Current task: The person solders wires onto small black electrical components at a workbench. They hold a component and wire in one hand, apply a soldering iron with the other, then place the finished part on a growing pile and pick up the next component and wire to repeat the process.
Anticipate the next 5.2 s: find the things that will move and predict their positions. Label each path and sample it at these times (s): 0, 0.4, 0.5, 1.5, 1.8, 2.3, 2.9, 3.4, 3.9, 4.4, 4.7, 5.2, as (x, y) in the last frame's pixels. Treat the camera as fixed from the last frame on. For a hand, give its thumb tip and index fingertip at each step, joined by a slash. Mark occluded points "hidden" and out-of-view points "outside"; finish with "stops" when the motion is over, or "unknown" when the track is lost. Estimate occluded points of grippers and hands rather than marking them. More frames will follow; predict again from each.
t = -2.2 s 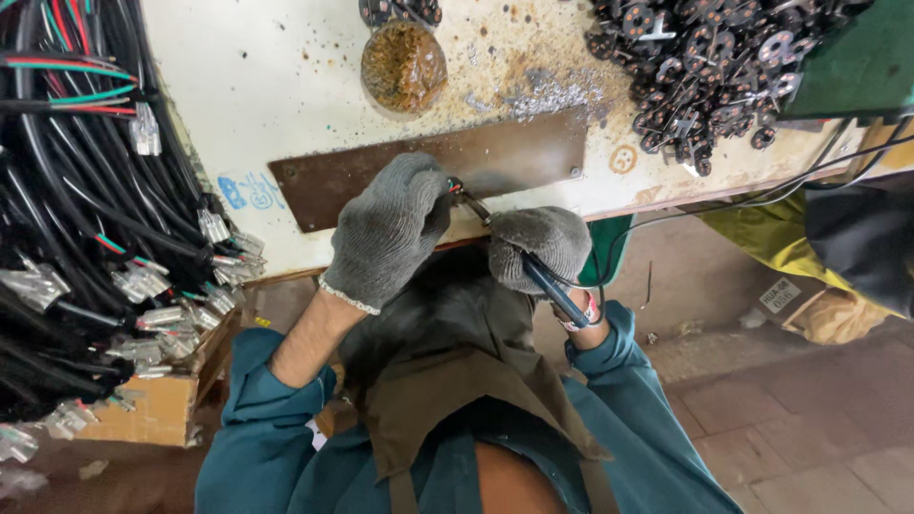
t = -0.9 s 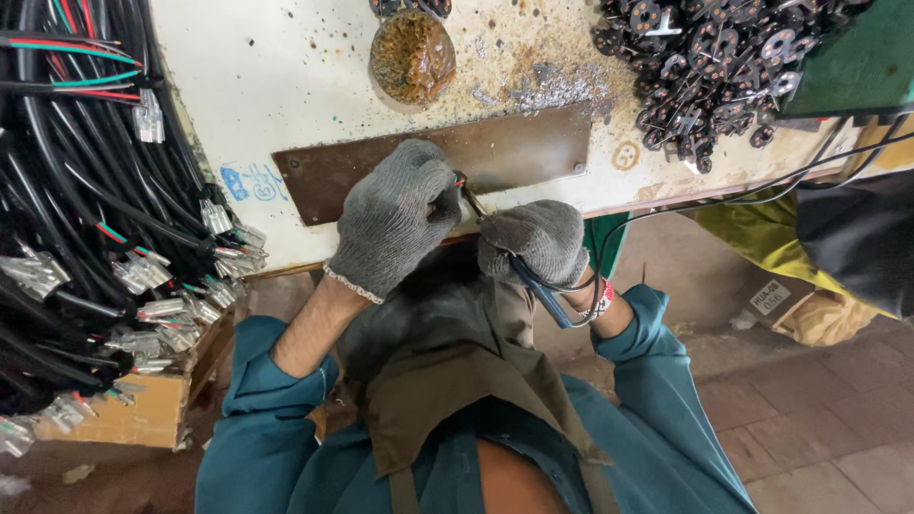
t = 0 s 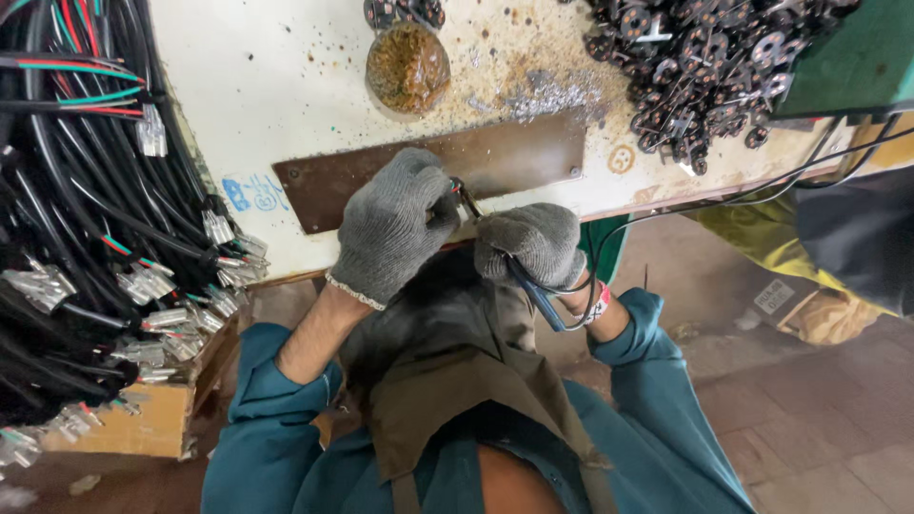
blue-handled soldering iron: (514, 266) (524, 262) (573, 251) (533, 102) (554, 200) (552, 218) (584, 269) (539, 216) (503, 221) (551, 221) (538, 228) (527, 222)
black cable with red and green wires: (450, 193) (451, 190) (449, 186) (441, 200) (442, 197) (444, 191) (433, 208) (448, 198) (440, 186) (429, 171) hidden hidden
small round black component: (456, 186) (457, 183) (456, 180) (449, 193) (450, 192) (452, 187) (439, 204) (455, 193) (475, 179) (500, 162) hidden hidden
small round black component: hidden hidden hidden hidden hidden hidden (484, 160) (484, 160) (480, 167) (475, 174) stops
left hand: (449, 209)/(440, 197) (448, 199)/(442, 186) (448, 199)/(442, 188) (438, 203)/(434, 200) (440, 205)/(440, 194) (448, 199)/(433, 203) (436, 221)/(427, 218) (452, 209)/(436, 205) (451, 235)/(444, 201) (351, 255)/(365, 215) (327, 225)/(310, 183) outside
right hand: (485, 242)/(485, 232) (500, 235)/(506, 226) (541, 196)/(542, 203) outside (511, 170)/(545, 152) (520, 189)/(534, 168) (496, 217)/(511, 190) (480, 190)/(502, 159) (461, 204)/(483, 173) (507, 199)/(548, 180) (490, 198)/(527, 187) (483, 193)/(515, 180)

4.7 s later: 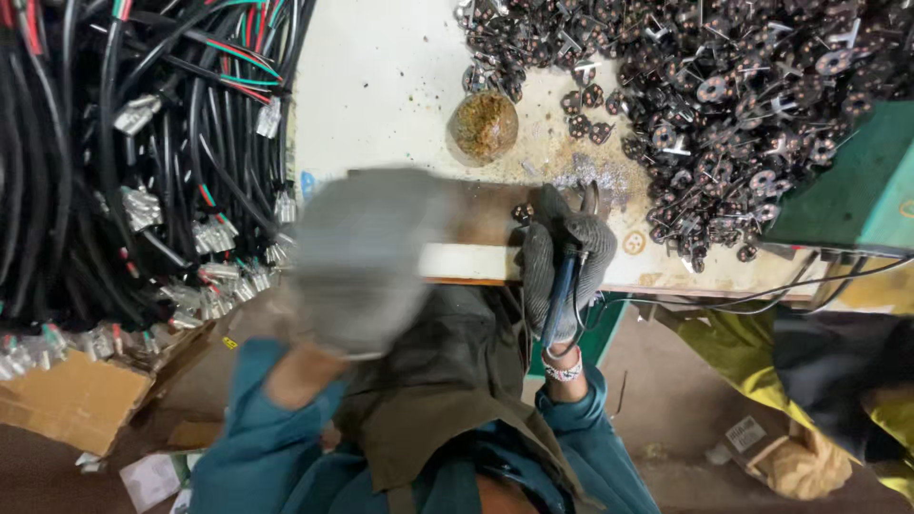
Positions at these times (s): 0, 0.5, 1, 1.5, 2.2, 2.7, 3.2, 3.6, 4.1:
blue-handled soldering iron: (570, 264) (562, 258) (560, 260) (559, 263) (505, 319) (577, 291) (557, 279) stops
black cable with red and green wires: hidden hidden hidden (100, 398) (416, 220) (491, 288) (482, 260) stops
left hand: (420, 206)/(418, 171) (146, 165)/(108, 130) (83, 196)/(76, 170) (34, 315)/outside (396, 208)/(429, 187) (467, 296)/(475, 283) (469, 273)/(471, 258) (478, 269)/(475, 256) (478, 277)/(476, 261)
right hand: (534, 232)/(569, 227) (528, 227)/(560, 220) (526, 229)/(547, 224) (536, 237)/(556, 226) (481, 307)/(501, 285) (538, 256)/(542, 242) (507, 260)/(552, 236) (495, 270)/(519, 250) (494, 271)/(525, 250)

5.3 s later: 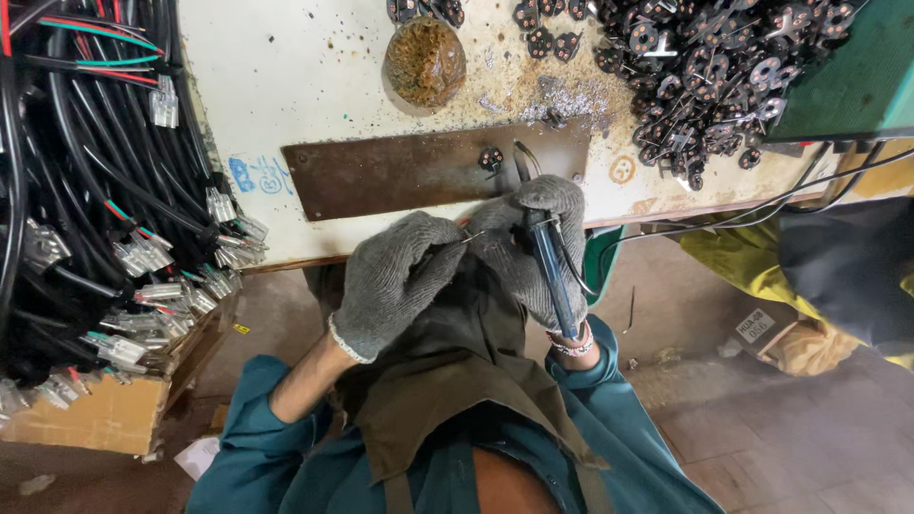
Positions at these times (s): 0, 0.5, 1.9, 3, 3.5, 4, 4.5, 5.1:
blue-handled soldering iron: (544, 243) (561, 237) (512, 213) (512, 254) (513, 257) (520, 241) (514, 246) (578, 227)
small round black component: (490, 158) (490, 158) (447, 175) stops
black cable with red and green wires: (460, 233) (432, 198) (435, 187) stops
left hand: (454, 253)/(449, 237) (426, 198)/(418, 189) (431, 192)/(428, 178) (443, 194)/(434, 176) (444, 203)/(437, 173) (443, 202)/(438, 167) (445, 202)/(436, 175) (443, 195)/(438, 175)
right hand: (479, 235)/(487, 222) (508, 190)/(551, 187) (463, 214)/(495, 188) (479, 235)/(480, 214) (482, 233)/(484, 220) (470, 222)/(479, 210) (476, 225)/(484, 208) (553, 195)/(553, 192)

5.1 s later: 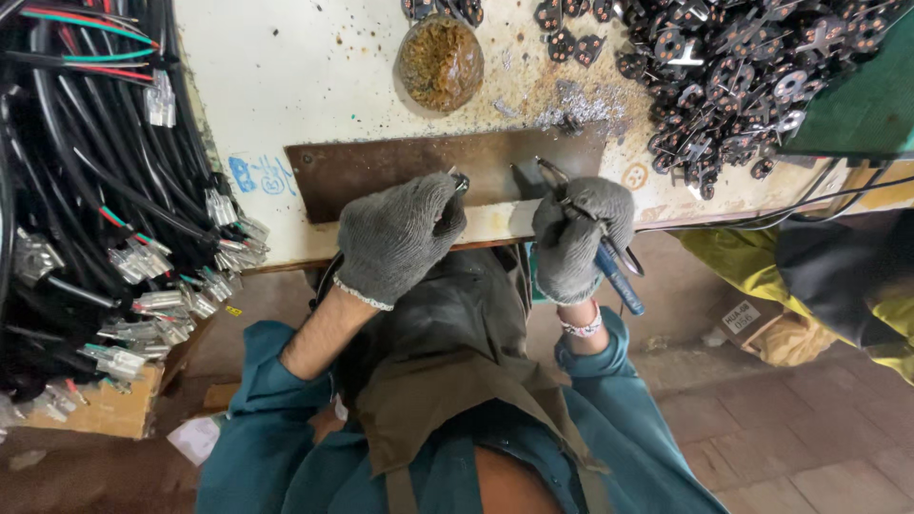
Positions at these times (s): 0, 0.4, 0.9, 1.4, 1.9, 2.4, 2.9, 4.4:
blue-handled soldering iron: (594, 243) (573, 235) (511, 208) (488, 268) (529, 267) (540, 258) (557, 261) (531, 243)
small round black component: (460, 181) (464, 191) (464, 190) (465, 189) (454, 193) (458, 206) (465, 199) (484, 203)
black cable with red and green wires: (451, 194) (454, 207) (446, 212) (439, 218) (447, 211) (455, 238) (477, 230) (479, 225)
left hand: (457, 208)/(453, 188) (460, 207)/(457, 202) (462, 221)/(457, 191) (460, 199)/(446, 199) (443, 245)/(445, 226) (445, 255)/(443, 240) (467, 241)/(464, 234) (466, 228)/(463, 216)
right hand: (569, 210)/(568, 206) (540, 224)/(535, 229) (474, 189)/(507, 157) (466, 253)/(462, 244) (463, 241)/(477, 227) (480, 251)/(499, 223) (490, 243)/(529, 221) (487, 220)/(507, 211)

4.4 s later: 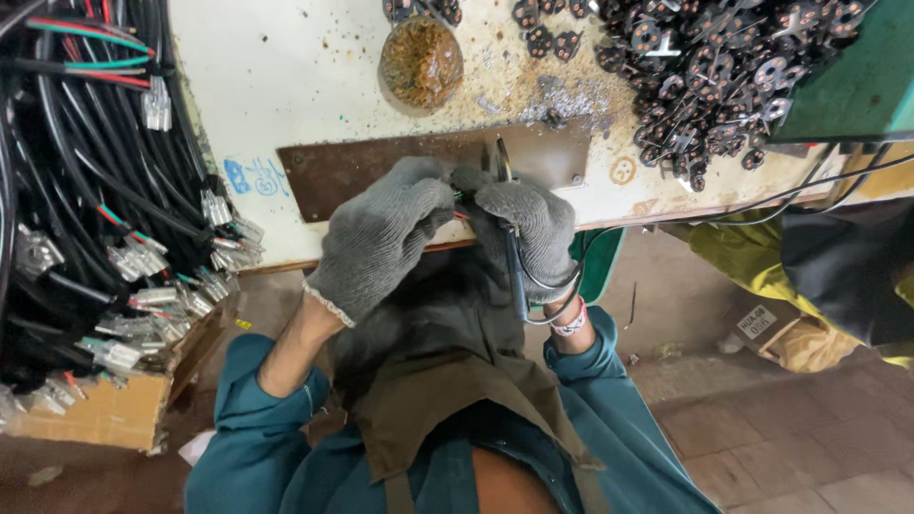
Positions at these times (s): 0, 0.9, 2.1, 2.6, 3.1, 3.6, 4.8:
blue-handled soldering iron: (511, 231) (512, 223) (514, 260) (524, 259) (517, 256) (523, 257) (568, 205)
black cable with red and green wires: (457, 213) (458, 189) (448, 185) (450, 188) (449, 184) (448, 187) (445, 191)
left hand: (444, 216)/(441, 204) (452, 201)/(445, 185) (447, 198)/(447, 182) (451, 197)/(446, 188) (449, 195)/(445, 182) (450, 198)/(440, 189) (444, 204)/(442, 194)
right hand: (469, 211)/(485, 200) (466, 208)/(485, 186) (489, 238)/(487, 228) (496, 239)/(495, 226) (494, 221)/(494, 219) (496, 226)/(499, 220) (518, 171)/(562, 156)

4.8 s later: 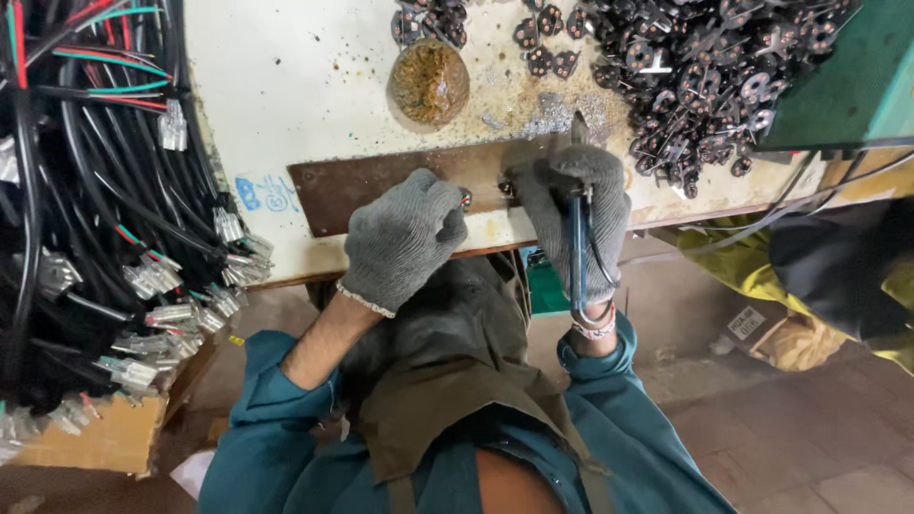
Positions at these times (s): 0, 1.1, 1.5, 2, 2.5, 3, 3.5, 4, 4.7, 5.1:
blue-handled soldering iron: (578, 214) (520, 248) (570, 239) (577, 251) (542, 209) (536, 219) (567, 230) (562, 236) (537, 319) (513, 296)
small round black component: (464, 197) (466, 196) (475, 201) (473, 195) (481, 205) (490, 217) (503, 233) hidden hidden hidden
black cable with red and green wires: (458, 203) (460, 201) (469, 207) (466, 201) (462, 211) (458, 223) (451, 241) hidden hidden hidden
black cable with red and green wires: hidden hidden hidden hidden hidden hidden hidden hidden (467, 303) (461, 268)
left hand: (457, 216)/(456, 206) (458, 213)/(453, 204) (462, 214)/(463, 209) (463, 212)/(460, 201) (472, 218)/(462, 190) (467, 223)/(462, 204) (419, 254)/(424, 212) (139, 246)/(52, 222) (449, 294)/(458, 293) (445, 292)/(447, 279)
right hand: (529, 182)/(572, 167) (496, 211)/(512, 200) (584, 233)/(572, 234) (541, 220)/(547, 222) (476, 185)/(514, 155) (481, 200)/(517, 178) (522, 201)/(566, 180) (514, 201)/(558, 189) (498, 281)/(505, 259) (499, 253)/(496, 229)

